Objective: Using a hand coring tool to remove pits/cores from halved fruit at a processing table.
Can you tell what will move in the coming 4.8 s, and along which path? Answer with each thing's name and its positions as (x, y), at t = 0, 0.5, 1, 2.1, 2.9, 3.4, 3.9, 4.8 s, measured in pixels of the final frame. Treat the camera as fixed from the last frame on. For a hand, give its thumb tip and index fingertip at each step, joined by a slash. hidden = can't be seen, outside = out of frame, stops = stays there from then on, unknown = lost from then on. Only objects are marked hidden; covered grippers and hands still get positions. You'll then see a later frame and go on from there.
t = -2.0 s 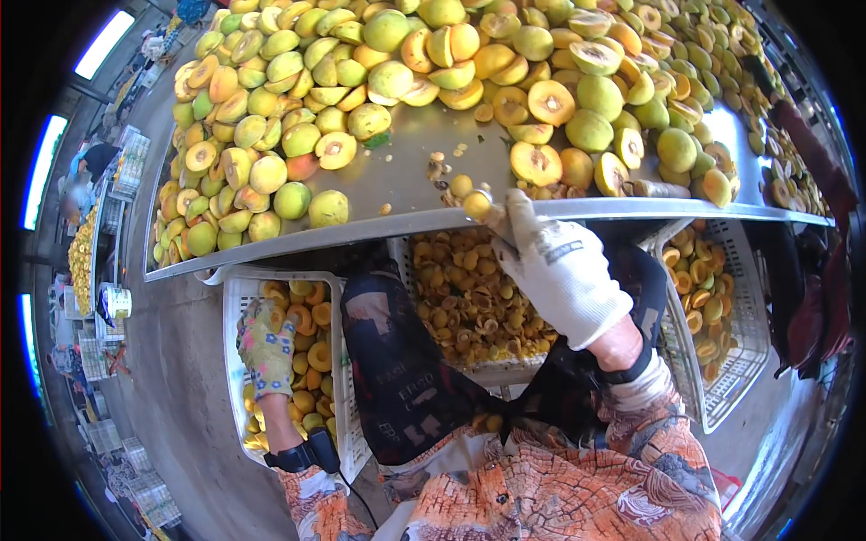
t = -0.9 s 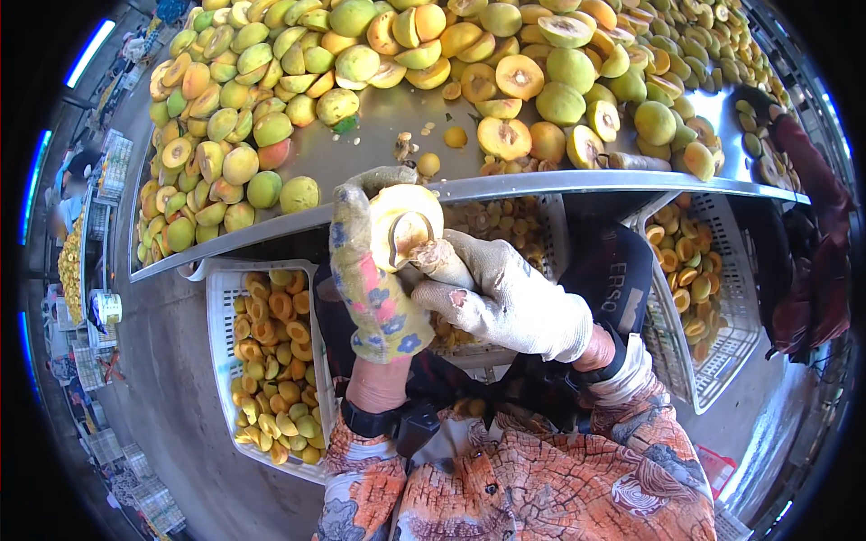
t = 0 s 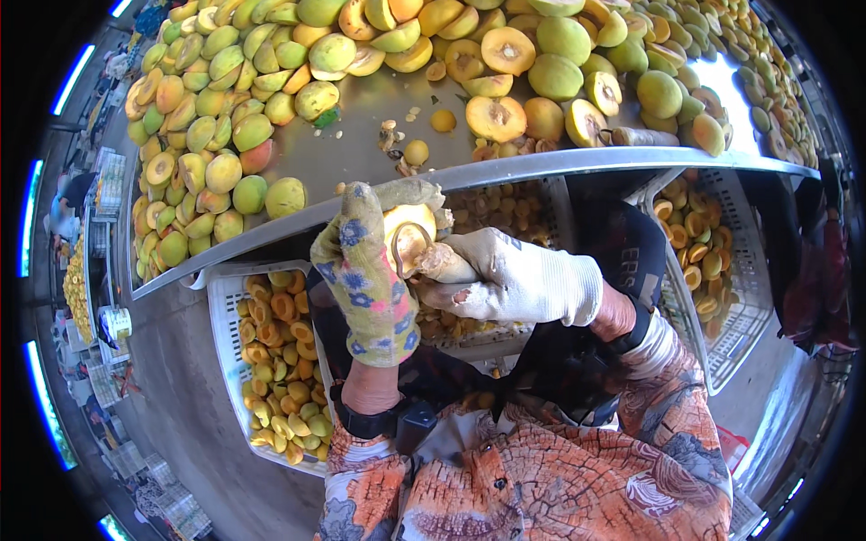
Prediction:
wooden-handled loop coring tool: (436, 261) (435, 264) (435, 274) (415, 302) (456, 162) (518, 154) (471, 201) (477, 157)
pale yellow peach half: (409, 235) (426, 237) (434, 260) (372, 228) (397, 240) (286, 330) hidden hidden
yellow peach half: (192, 172) (192, 172) (192, 172) (192, 172) (192, 172) (192, 172) (221, 157) (426, 188)
left hand: (344, 217)/(370, 208) (395, 186)/(404, 215) (352, 290)/(379, 177) (323, 158)/(375, 176) (437, 266)/(404, 190) (309, 330)/(290, 285) (239, 152)/(215, 145) (401, 176)/(398, 127)
right hand: (432, 303)/(422, 278) (434, 315)/(427, 299) (437, 315)/(459, 330) (446, 343)/(434, 354) (424, 224)/(431, 190) (486, 190)/(484, 180) (450, 243)/(451, 218) (462, 199)/(455, 203)

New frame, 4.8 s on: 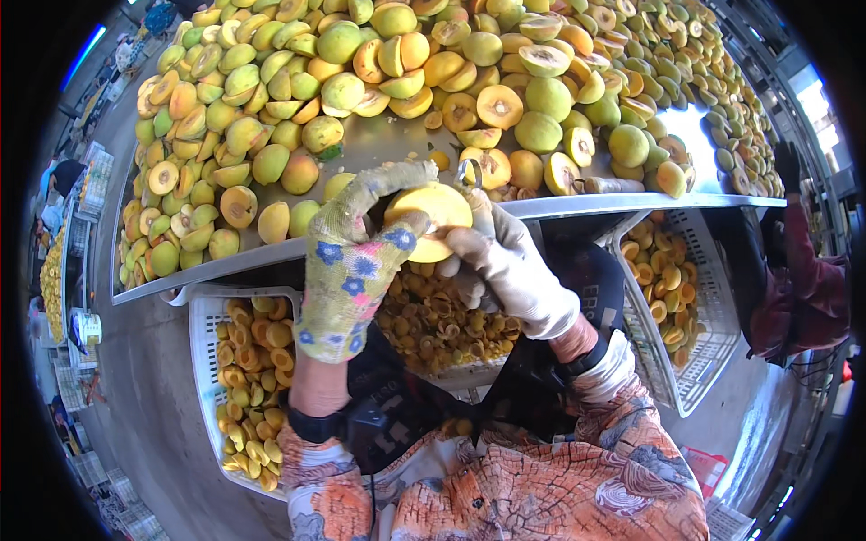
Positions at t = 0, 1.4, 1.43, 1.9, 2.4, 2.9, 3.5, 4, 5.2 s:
wooden-handled loop coring tool: (475, 197) (436, 285) (436, 286) (431, 276) (458, 239) (459, 238) (448, 246) (420, 276) (414, 287)
yellow peach half: (428, 222) (409, 261) (408, 264) (402, 254) (387, 249) (392, 251) (380, 247) (397, 254) (408, 260)
left hand: (411, 209)/(413, 166) (378, 261)/(350, 211) (378, 262)/(352, 210) (347, 209)/(397, 196) (343, 227)/(361, 209) (346, 234)/(382, 199) (366, 235)/(358, 205) (360, 250)/(381, 209) (365, 232)/(388, 224)
right hand: (462, 232)/(452, 236) (434, 318)/(423, 291) (435, 320)/(423, 293) (428, 308)/(412, 293) (447, 275)/(436, 270) (434, 278)/(434, 228) (435, 289)/(432, 263) (410, 306)/(403, 304) (408, 325)/(418, 338)

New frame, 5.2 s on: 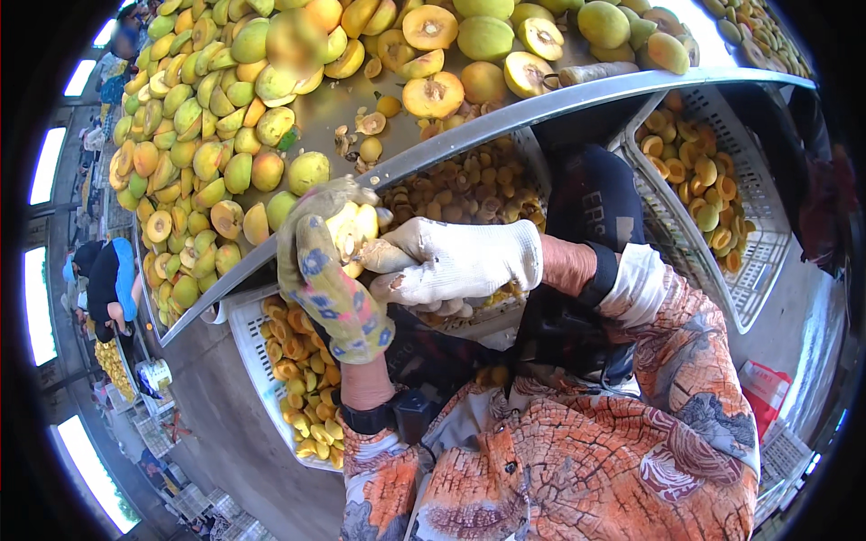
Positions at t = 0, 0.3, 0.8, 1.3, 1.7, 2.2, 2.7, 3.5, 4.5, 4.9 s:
wooden-handled loop coring tool: (379, 254) (388, 257) (393, 268) (450, 282) (494, 285) (443, 289) (398, 234) (411, 243) (411, 261) (398, 251)
yellow peach half: (352, 233) (372, 229) (384, 240) (282, 283) (255, 362) hidden hidden hidden hidden hidden
yellow-green speckled peach half: (309, 173) (309, 173) (309, 173) (309, 173) (309, 173) (308, 159) (305, 214) (375, 230) (376, 232) (407, 219)
left hand: (305, 220)/(331, 200) (338, 194)/(350, 182) (327, 217)/(363, 195) (268, 269)/(259, 254) (251, 375)/(239, 371) (327, 154)/(321, 129) (236, 213)/(291, 166) (353, 202)/(386, 192) (345, 213)/(375, 196) (380, 203)/(383, 168)
right hand: (379, 298)/(400, 306) (392, 291)/(414, 303) (407, 302)/(439, 313) (482, 291)/(473, 274) (515, 292)/(500, 275) (465, 296)/(459, 271) (395, 283)/(402, 258) (415, 277)/(408, 255) (406, 298)/(416, 304) (416, 289)/(454, 298)

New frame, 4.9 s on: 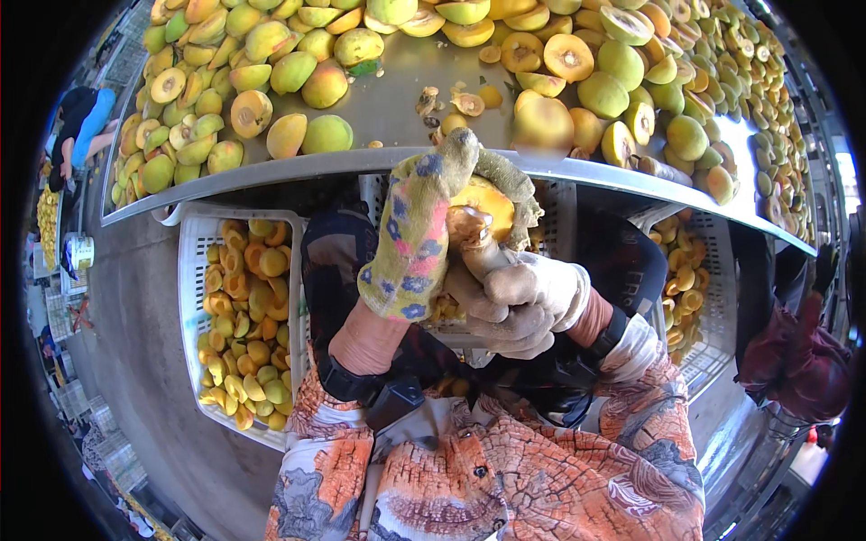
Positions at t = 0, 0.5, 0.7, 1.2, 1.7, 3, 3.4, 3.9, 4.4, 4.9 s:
wooden-handled loop coring tool: (475, 241) (452, 279) (460, 274) (440, 293) (458, 240) (484, 264) (462, 254) (464, 279) (457, 266) (452, 275)
yellow-green speckled peach half: (482, 212) (456, 205) (268, 229) hidden hidden hidden hidden hidden hidden hidden
golden peach half: (286, 137) (286, 137) (286, 137) (294, 121) (394, 164) (460, 187) (465, 210) (471, 245) (466, 233) (439, 241)
left hand: (463, 183)/(478, 152) (416, 246)/(417, 205) (232, 186)/(277, 185) (313, 119)/(297, 104) (334, 107)/(399, 117) (464, 176)/(481, 143) (385, 151)/(464, 160) (440, 179)/(456, 199) (466, 184)/(481, 194) (386, 183)/(460, 194)
right hand: (487, 287)/(506, 308) (454, 331)/(433, 316) (484, 304)/(478, 281) (448, 309)/(453, 283) (449, 287)/(456, 253) (480, 270)/(459, 250) (455, 303)/(445, 287) (464, 323)/(473, 331) (446, 305)/(467, 318) (453, 313)/(478, 328)

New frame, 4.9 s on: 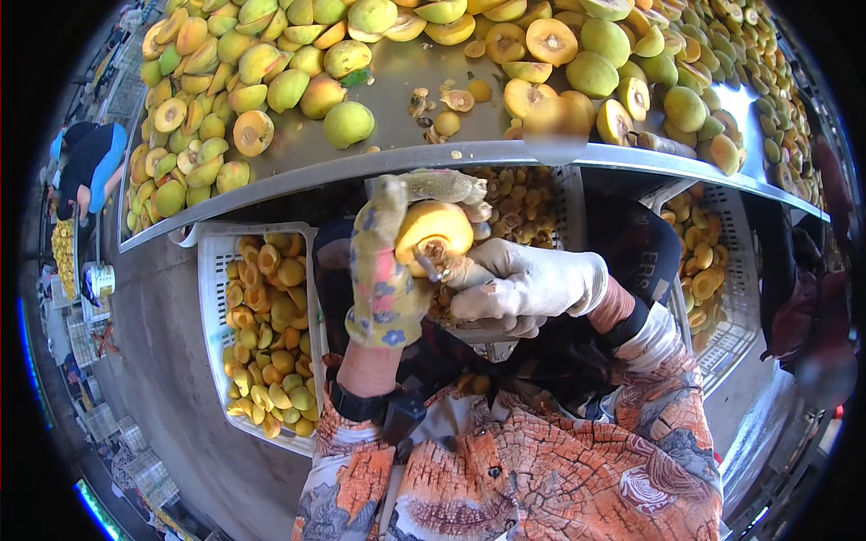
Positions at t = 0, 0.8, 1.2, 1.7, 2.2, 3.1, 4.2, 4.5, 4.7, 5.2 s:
wooden-handled loop coring tool: (455, 269) (470, 263) (469, 280) (435, 278) (493, 206) (471, 235) (467, 219) (466, 217) (467, 220) (461, 246)
golden peach half: (433, 235) (377, 220) hidden hidden hidden hidden hidden hidden hidden hidden
green peach half: (349, 124) (349, 124) (349, 124) (348, 84) (448, 168) (458, 212) (442, 200) (448, 193) (449, 199) (444, 223)
left hand: (376, 184)/(453, 188) (325, 154)/(375, 186) (268, 197)/(255, 187) (320, 68)/(361, 55) (415, 142)/(419, 117) (418, 172)/(441, 155) (387, 172)/(427, 148) (394, 170)/(437, 147) (398, 175)/(436, 157) (428, 182)/(439, 176)
right hand: (457, 307)/(485, 320) (473, 303)/(490, 316) (497, 300)/(488, 284) (457, 304)/(460, 278) (490, 251)/(474, 226) (461, 279)/(448, 251) (454, 260)/(440, 248) (456, 255)/(444, 232) (458, 257)/(446, 234) (463, 284)/(460, 274)

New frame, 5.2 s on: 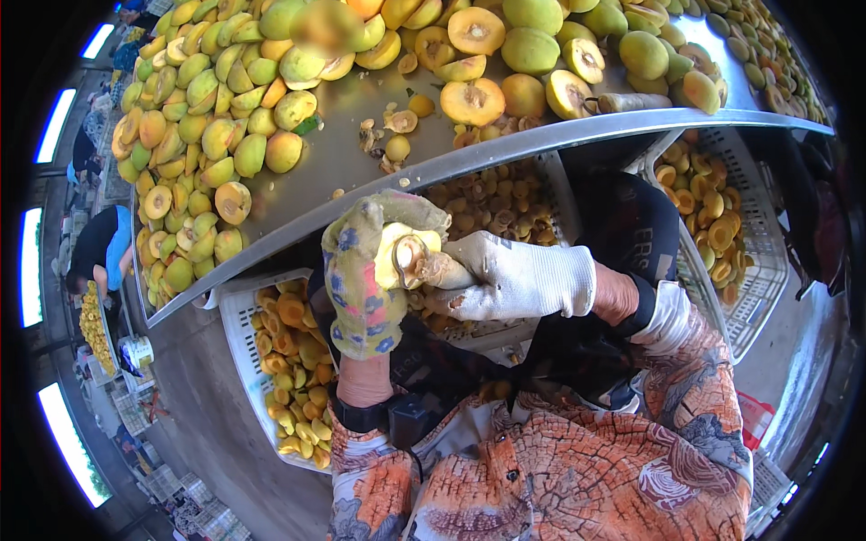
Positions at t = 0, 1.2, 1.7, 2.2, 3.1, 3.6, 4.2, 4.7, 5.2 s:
wooden-handled loop coring tool: (434, 268) (443, 280) (436, 280) (454, 250) (471, 299) (455, 301) (462, 297) (451, 266) (466, 218)
green peach half: (405, 254) (426, 246) (414, 249) (270, 289) hidden hidden hidden hidden hidden
orange-fleshed peach half: (472, 101) (472, 101) (472, 101) (472, 101) (472, 101) (472, 101) (484, 106) (318, 195) (394, 248)
small heap of peach pit scraps: (391, 137) (391, 137) (391, 137) (391, 137) (406, 147) (446, 144) (438, 140) stops
left hand: (379, 220)/(396, 206) (408, 216)/(426, 213) (366, 210)/(435, 211) (253, 278)/(255, 255) (396, 116)/(398, 107) (452, 144)/(439, 138) (484, 110)/(449, 101) (323, 179)/(315, 150) (362, 240)/(390, 205)
right hand: (441, 306)/(442, 293) (436, 313)/(476, 327) (443, 321)/(480, 335) (471, 298)/(466, 289) (501, 306)/(491, 288) (492, 303)/(483, 286) (498, 299)/(491, 283) (467, 300)/(464, 274) (448, 269)/(438, 226)

